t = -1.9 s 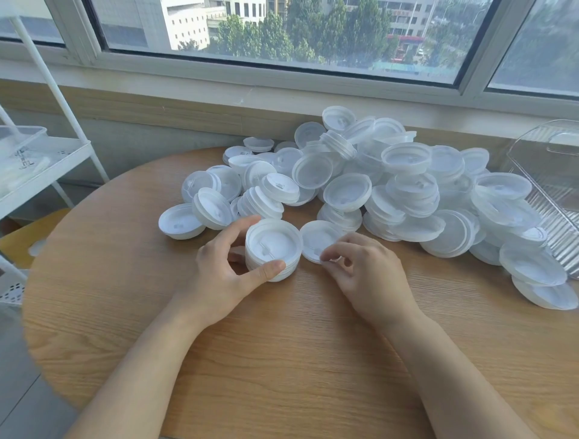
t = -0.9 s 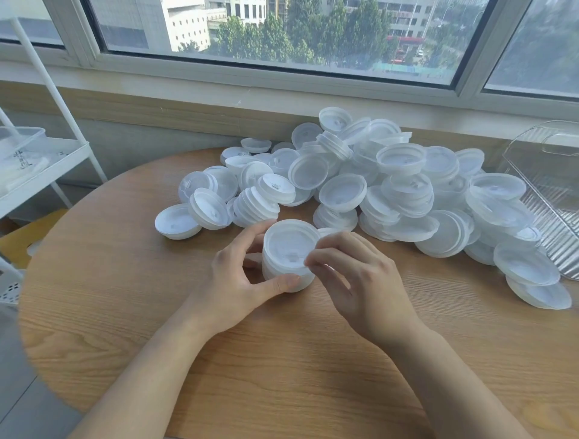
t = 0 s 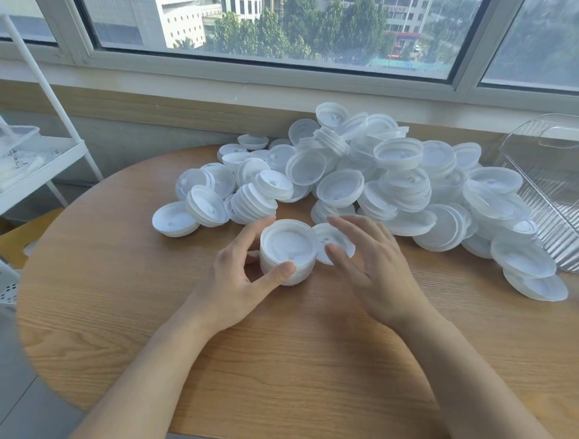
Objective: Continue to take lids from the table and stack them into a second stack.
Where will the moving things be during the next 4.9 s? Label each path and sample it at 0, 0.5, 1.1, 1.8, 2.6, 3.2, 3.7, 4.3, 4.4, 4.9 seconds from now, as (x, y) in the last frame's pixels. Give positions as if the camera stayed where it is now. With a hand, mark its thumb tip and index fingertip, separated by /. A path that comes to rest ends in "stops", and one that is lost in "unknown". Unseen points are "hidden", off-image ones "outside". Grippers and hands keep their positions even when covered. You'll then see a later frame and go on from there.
stack of white plastic lids: (288, 256) (289, 255) (299, 265) (300, 262) (298, 257) (287, 244) (279, 256) stops
white plastic lid: (333, 243) (334, 243) (306, 233) (300, 246) (297, 245) (283, 230) (265, 243) hidden hidden hidden
white plastic lid: (340, 187) (340, 187) (340, 187) (340, 187) (340, 187) (337, 184) (317, 195) (280, 246) stops
left hand: (294, 264)/(278, 217) (293, 266)/(277, 218) (309, 276)/(295, 224) (299, 263)/(289, 216) (308, 271)/(289, 216) (299, 256)/(275, 207) (292, 272)/(272, 215) (288, 281)/(267, 217) (287, 273)/(267, 214) (282, 274)/(268, 216)
right hand: (327, 245)/(326, 219) (340, 261)/(341, 261) (320, 251)/(320, 252) (320, 249)/(318, 223) (316, 248)/(319, 220) (343, 199)/(343, 196) (332, 215)/(331, 219) (306, 257)/(311, 226) (304, 258)/(312, 221) (330, 246)/(334, 228)

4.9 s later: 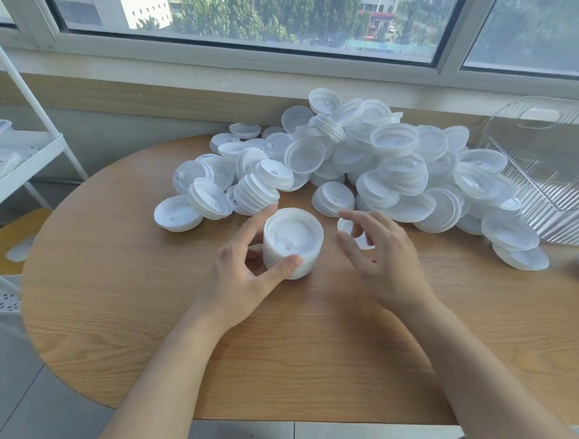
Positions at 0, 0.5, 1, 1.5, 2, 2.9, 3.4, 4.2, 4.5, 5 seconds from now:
stack of white plastic lids: (292, 246) (292, 246) (293, 246) (292, 246) (293, 245) (293, 247) (290, 248) (279, 247) (276, 248) (218, 245)
white plastic lid: (359, 233) (340, 200) (294, 230) (294, 232) (291, 231) hidden hidden hidden hidden hidden
white plastic lid: (413, 207) (413, 207) (413, 207) (413, 207) (410, 211) (297, 225) (291, 233) (277, 234) (274, 234) (208, 231)
left hand: (299, 262)/(278, 206) (302, 259)/(278, 206) (300, 259)/(272, 200) (299, 256)/(280, 205) (295, 254)/(278, 206) (297, 257)/(276, 205) (292, 256)/(275, 206) (290, 260)/(266, 205) (287, 259)/(262, 205) (228, 253)/(200, 202)
right hand: (340, 232)/(340, 215) (351, 222)/(349, 220) (326, 239)/(324, 210) (321, 243)/(319, 214) (405, 229)/(406, 213) (313, 248)/(301, 240) (315, 242)/(313, 211) (302, 245)/(303, 211) (307, 240)/(302, 210) (262, 232)/(258, 213)

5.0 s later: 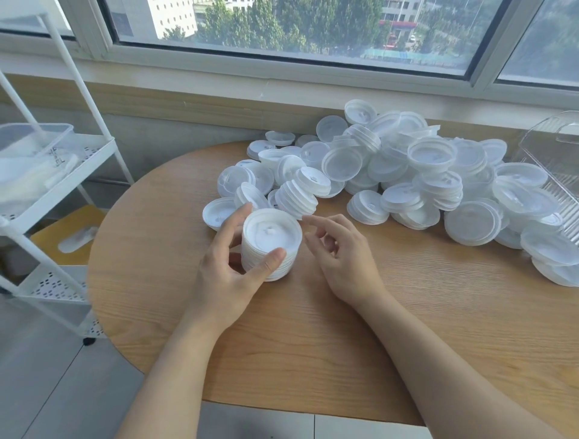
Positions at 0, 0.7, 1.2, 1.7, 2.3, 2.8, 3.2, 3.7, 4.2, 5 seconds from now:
stack of white plastic lids: (271, 246) (243, 238) (244, 237) (276, 246) (288, 253) (292, 249) (295, 252) (302, 249) (358, 246) (379, 248)
white plastic lid: (272, 233) (241, 222) (242, 221) (274, 230) hidden hidden hidden hidden hidden hidden
white plastic lid: hidden (279, 200) (281, 204) (301, 208) (291, 233) (293, 233) (297, 238) (302, 235) (358, 233) (379, 236)
left hand: (282, 254)/(254, 206) (254, 240)/(227, 201) (255, 240)/(228, 201) (294, 253)/(266, 207) (304, 262)/(275, 206) (294, 249)/(279, 209) (300, 256)/(284, 215) (306, 253)/(289, 213) (362, 251)/(342, 211) (384, 259)/(362, 213)
right hand: (306, 236)/(302, 218) (270, 220)/(263, 216) (274, 221)/(269, 220) (321, 223)/(321, 226) (319, 242)/(317, 239) (321, 238)/(315, 212) (325, 241)/(320, 223) (338, 234)/(335, 213) (411, 216)/(415, 192) (423, 208)/(411, 188)

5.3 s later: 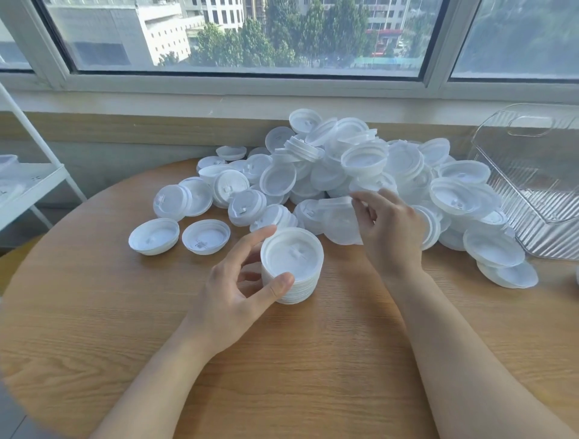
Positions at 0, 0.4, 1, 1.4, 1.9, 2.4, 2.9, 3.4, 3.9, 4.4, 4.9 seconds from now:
stack of white plastic lids: (291, 266) (297, 262) (299, 262) (300, 262) (300, 265) (302, 267) (307, 263) (313, 267) (310, 281) (301, 285) (306, 285)
white plastic lid: (337, 208) (332, 200) (329, 203) (339, 216) (341, 210) (304, 245) (309, 247) (313, 252) (309, 264) (300, 268) (305, 269)
white plastic lid: hidden hidden hidden (345, 272) (345, 272) (345, 272) (345, 272) (378, 281) (385, 300) (360, 272) (336, 261)
left hand: (291, 281)/(278, 228) (297, 272)/(284, 225) (299, 274)/(287, 227) (299, 270)/(287, 226) (301, 277)/(287, 224) (304, 277)/(289, 224) (311, 269)/(294, 218) (328, 280)/(307, 223) (326, 295)/(305, 233) (314, 304)/(293, 236) (323, 307)/(296, 231)
right hand: (360, 198)/(354, 197) (349, 218)/(344, 192) (343, 220)/(337, 199) (353, 195)/(353, 195) (360, 192)/(361, 202) (324, 227)/(330, 237) (343, 217)/(343, 234) (371, 301)/(373, 299) (403, 281)/(383, 295) (364, 290)/(359, 274) (352, 268)/(346, 262)

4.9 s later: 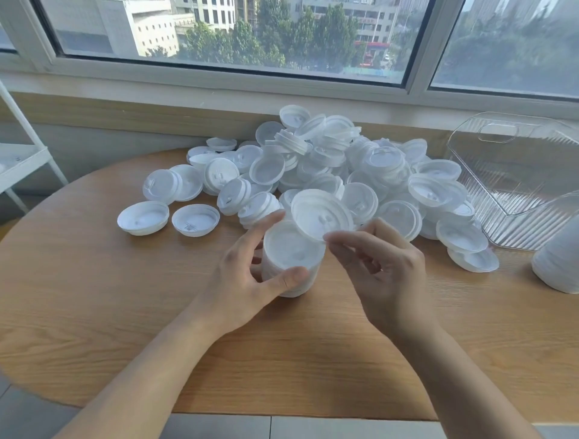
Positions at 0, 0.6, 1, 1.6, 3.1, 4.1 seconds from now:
stack of white plastic lids: (292, 258) (293, 256) (291, 251) (280, 238) (279, 244) (278, 243)
white plastic lid: (321, 215) (294, 237) (294, 230) (284, 210) (279, 222) hidden
white plastic lid: (324, 186) (324, 186) (324, 186) (329, 186) (338, 197) (280, 225)
left hand: (307, 275)/(285, 210) (300, 266)/(284, 209) (301, 263)/(282, 208) (289, 246)/(270, 198) (293, 261)/(268, 204) (291, 248)/(268, 197)
right hand: (335, 243)/(329, 238) (340, 239)/(337, 216) (356, 221)/(356, 203) (339, 207)/(336, 209) (348, 227)/(341, 222) (310, 237)/(310, 209)

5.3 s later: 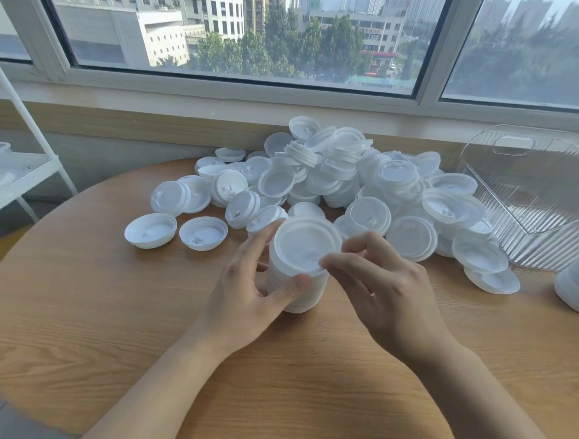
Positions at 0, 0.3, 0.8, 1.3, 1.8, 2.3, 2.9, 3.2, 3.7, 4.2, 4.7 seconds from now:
white plastic lid: (308, 244) (303, 247) (304, 254) (304, 252) (308, 250) (308, 250) (306, 247) (301, 255) hidden hidden hidden
white plastic lid: hidden hidden hidden hidden hidden (334, 253) (343, 226) (315, 231) (306, 247) stops
small bunch of nested white lids: (411, 238) (411, 238) (411, 238) (411, 238) (387, 235) (392, 238) (392, 238) (392, 238) (392, 238) (392, 238) (384, 240)
left hand: (311, 276)/(289, 221) (306, 272)/(281, 211) (307, 278)/(294, 225) (306, 275)/(289, 225) (310, 274)/(293, 223) (308, 276)/(292, 223) (310, 278)/(289, 221) (311, 277)/(293, 226) (308, 268)/(291, 217) (309, 271)/(295, 220) (309, 273)/(293, 221)
right hand: (333, 262)/(326, 260) (334, 252)/(332, 213) (322, 263)/(323, 233) (372, 244)/(382, 216) (386, 252)/(394, 227) (353, 267)/(351, 234) (354, 246)/(352, 246) (340, 251)/(333, 249) (331, 250)/(328, 219) (374, 239)/(378, 217) (398, 239)/(404, 250)

